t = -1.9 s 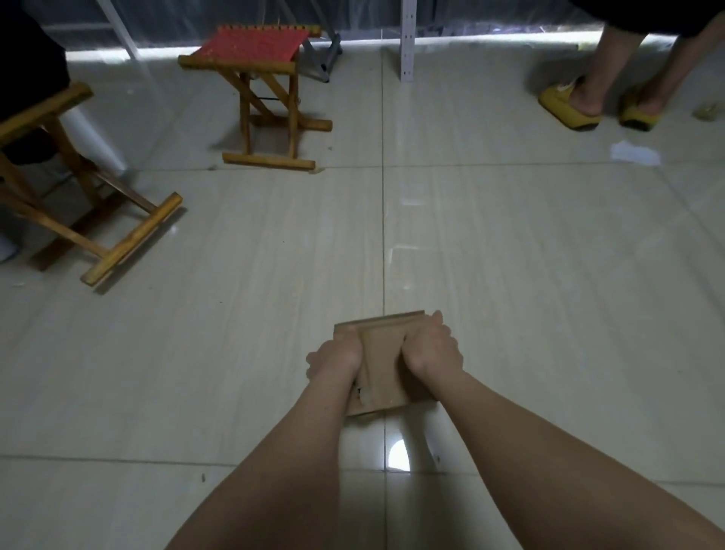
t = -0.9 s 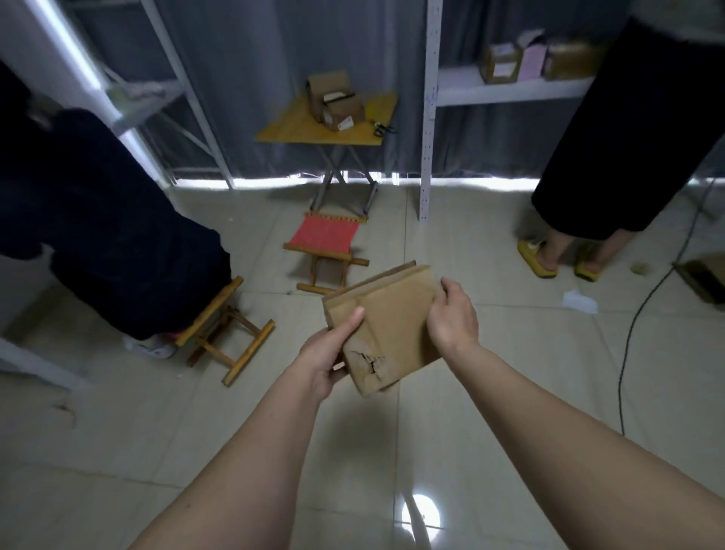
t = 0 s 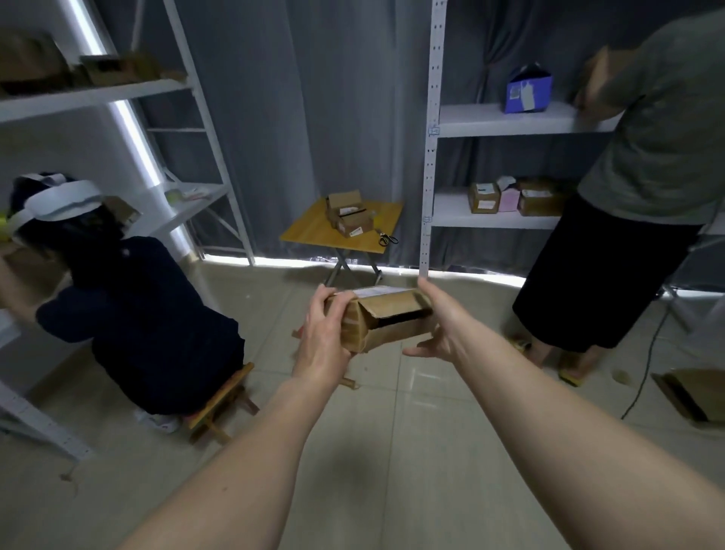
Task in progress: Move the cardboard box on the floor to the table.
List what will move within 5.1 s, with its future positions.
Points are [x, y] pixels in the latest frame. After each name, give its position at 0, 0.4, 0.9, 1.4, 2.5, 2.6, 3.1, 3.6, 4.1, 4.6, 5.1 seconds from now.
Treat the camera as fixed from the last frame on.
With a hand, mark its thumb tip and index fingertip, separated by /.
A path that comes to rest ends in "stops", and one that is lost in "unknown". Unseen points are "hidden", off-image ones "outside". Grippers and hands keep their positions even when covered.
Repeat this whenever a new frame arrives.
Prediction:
flat cardboard box: [383, 318] [342, 236] [344, 203] [329, 183] [345, 146] [349, 145] [354, 136] [326, 138] [327, 147] [345, 165] [348, 173]
left hand: [357, 346]/[353, 293] [320, 260]/[308, 217] [332, 221]/[318, 191] [309, 192]/[303, 176] [342, 140]/[338, 152] [345, 138]/[341, 148] [348, 142]/[336, 136] [313, 138]/[314, 125] [311, 131]/[317, 145] [342, 153]/[341, 160] [346, 172]/[347, 173]
right hand: [412, 278]/[419, 300] [363, 214]/[372, 233] [367, 180]/[364, 192] [343, 167]/[343, 174] [366, 135]/[359, 144] [373, 138]/[363, 143] [376, 134]/[366, 139] [335, 124]/[331, 133] [335, 134]/[336, 137] [360, 153]/[358, 161] [360, 169]/[359, 173]

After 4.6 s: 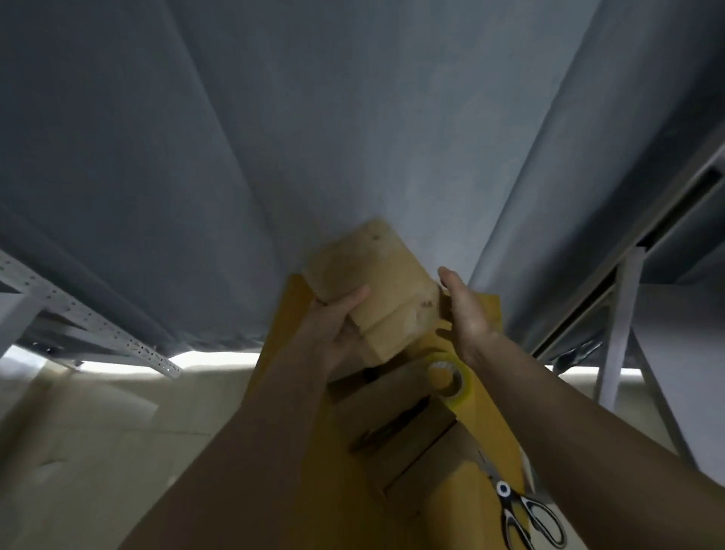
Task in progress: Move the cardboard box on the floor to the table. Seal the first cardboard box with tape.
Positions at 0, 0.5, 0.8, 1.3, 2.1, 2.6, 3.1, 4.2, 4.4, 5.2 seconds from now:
flat cardboard box: [374, 289] [375, 272] [374, 302] [347, 403] [311, 478] [324, 474] [321, 485] [373, 466] stops
large cardboard box with white label: [383, 403] [383, 403] [383, 403] [383, 403] [370, 398] [343, 359] stops
small cardboard box with red-marked label: [425, 463] [425, 463] [425, 463] [425, 463] [425, 463] [425, 473] [391, 446] [359, 415] [360, 408] [362, 421]
left hand: [371, 289]/[360, 281] [374, 295]/[373, 285] [378, 340]/[375, 329] [295, 445]/[304, 428] [285, 519]/[278, 493] [305, 492]/[287, 488] [330, 512]/[311, 460] [338, 411]/[326, 403] [341, 406]/[325, 399] [398, 523]/[404, 421]
right hand: [438, 269]/[423, 283] [418, 283]/[409, 276] [421, 313]/[443, 297] [396, 417]/[425, 383] [366, 475]/[372, 472] [373, 494]/[410, 433] [366, 463]/[398, 425] [392, 413]/[412, 394] [394, 399]/[414, 379] [436, 411]/[444, 393]

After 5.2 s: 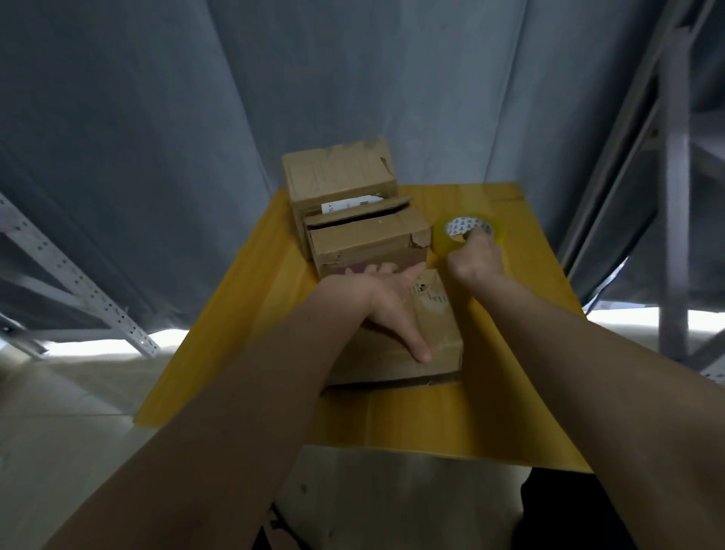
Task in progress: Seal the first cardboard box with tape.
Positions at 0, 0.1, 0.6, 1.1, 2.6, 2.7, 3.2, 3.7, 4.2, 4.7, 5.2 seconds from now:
flat cardboard box: [391, 332] [387, 323] [384, 316] [388, 313] [384, 332] stops
yellow tape roll: [468, 232] [466, 233] [461, 249] [463, 236] [427, 231] [426, 233] [424, 240] [397, 250] [384, 244] [374, 241] [369, 243]
left hand: [429, 361]/[422, 262] [424, 352]/[420, 256] [416, 355]/[412, 249] [403, 361]/[424, 255] [400, 209]/[396, 200] [396, 213]/[401, 215] [393, 231]/[385, 220] [395, 230]/[399, 226] [397, 268]/[393, 233] [389, 270]/[385, 226] [377, 287]/[378, 232]
right hand: [461, 256]/[469, 242] [463, 255]/[474, 235] [456, 269]/[460, 260] [454, 225]/[467, 225] [474, 205]/[472, 237] [473, 209]/[475, 241] [471, 216]/[472, 246] [411, 193]/[421, 246] [390, 242]/[383, 238] [375, 260]/[364, 235] [373, 258]/[358, 231]

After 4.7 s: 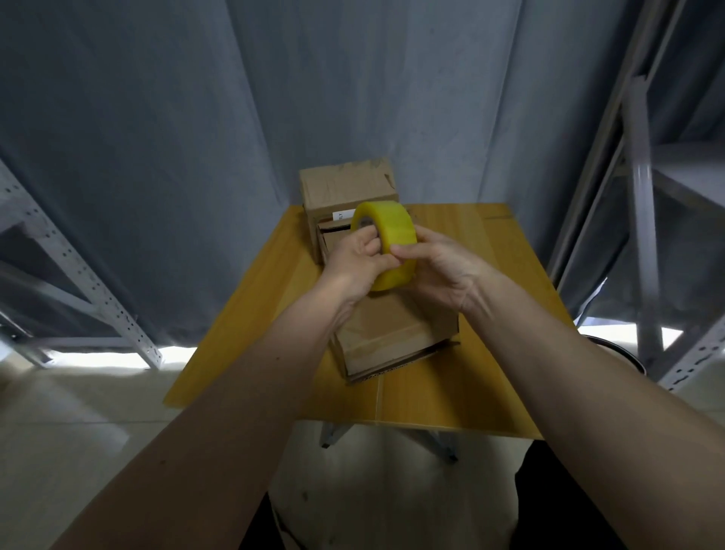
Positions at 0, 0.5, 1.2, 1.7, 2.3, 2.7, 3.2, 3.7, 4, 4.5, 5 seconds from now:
yellow tape roll: [384, 244] [379, 245] [378, 243] [375, 249] [376, 249] [377, 251] [370, 255] stops
left hand: [399, 265]/[395, 230] [389, 279]/[389, 234] [386, 270]/[388, 230] [382, 265]/[382, 233] [374, 241]/[351, 196] [364, 245]/[363, 240] [357, 250]/[353, 250] [357, 256]/[356, 248] [355, 250]/[353, 248] [352, 255]/[350, 247] [348, 250]/[344, 248]
right hand: [388, 255]/[377, 237] [385, 254]/[371, 233] [392, 259]/[367, 230] [385, 245]/[369, 229] [371, 262]/[365, 244] [368, 268]/[362, 246] [362, 277]/[353, 248] [363, 272]/[362, 243] stops

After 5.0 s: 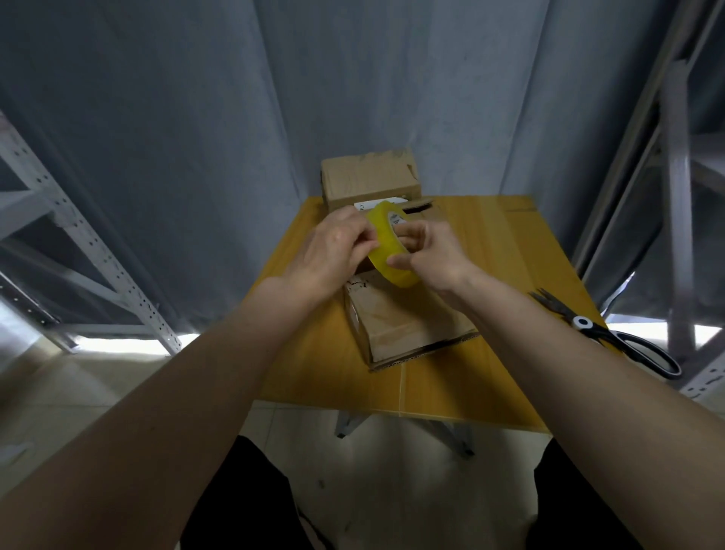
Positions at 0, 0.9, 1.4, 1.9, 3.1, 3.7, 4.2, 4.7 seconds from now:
yellow tape roll: [394, 243] [391, 245] [393, 243] [398, 238] [395, 234] [399, 229] [401, 207] [404, 226]
left hand: [373, 239]/[370, 238] [362, 246]/[368, 239] [370, 241]/[369, 239] [365, 216]/[372, 209] [371, 253]/[374, 251] [360, 253]/[354, 250] [369, 249]/[376, 242] [342, 270]/[344, 265]
right hand: [385, 265]/[384, 234] [382, 265]/[381, 236] [384, 258]/[385, 233] [402, 273]/[408, 244] [432, 232]/[416, 197] [436, 235]/[431, 174] [382, 227]/[390, 226] [390, 240]/[407, 237]

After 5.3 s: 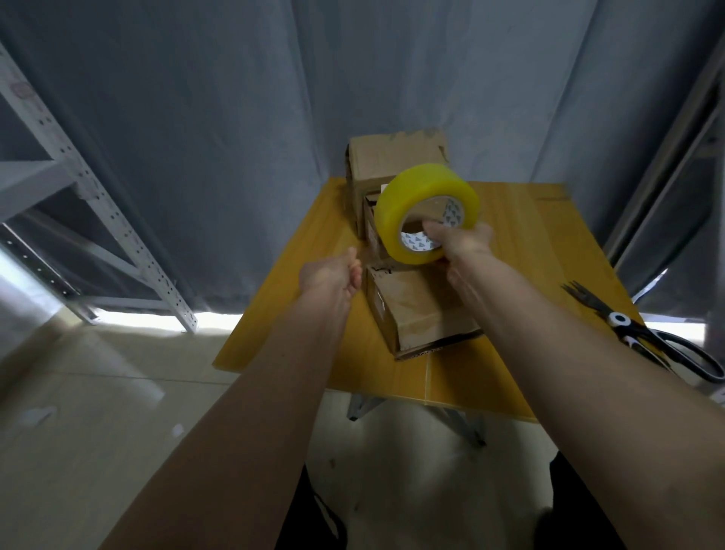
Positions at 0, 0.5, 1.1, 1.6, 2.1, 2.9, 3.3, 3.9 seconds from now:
yellow tape roll: [426, 214] [441, 223] [431, 224] [437, 224] [440, 224] [434, 226] stops
left hand: [358, 252]/[355, 259] [347, 265]/[350, 275] [372, 260]/[354, 277] [376, 264]/[359, 289] [365, 283]/[349, 293] [440, 284]/[391, 256] [432, 285]/[378, 256] [429, 280]/[394, 257]
right hand: [419, 220]/[441, 221] [449, 220]/[455, 216] [439, 210]/[455, 211] [444, 217]/[457, 212] [445, 221]/[459, 211] [438, 226]/[454, 227] [440, 225]/[446, 227] [440, 225]/[445, 225]

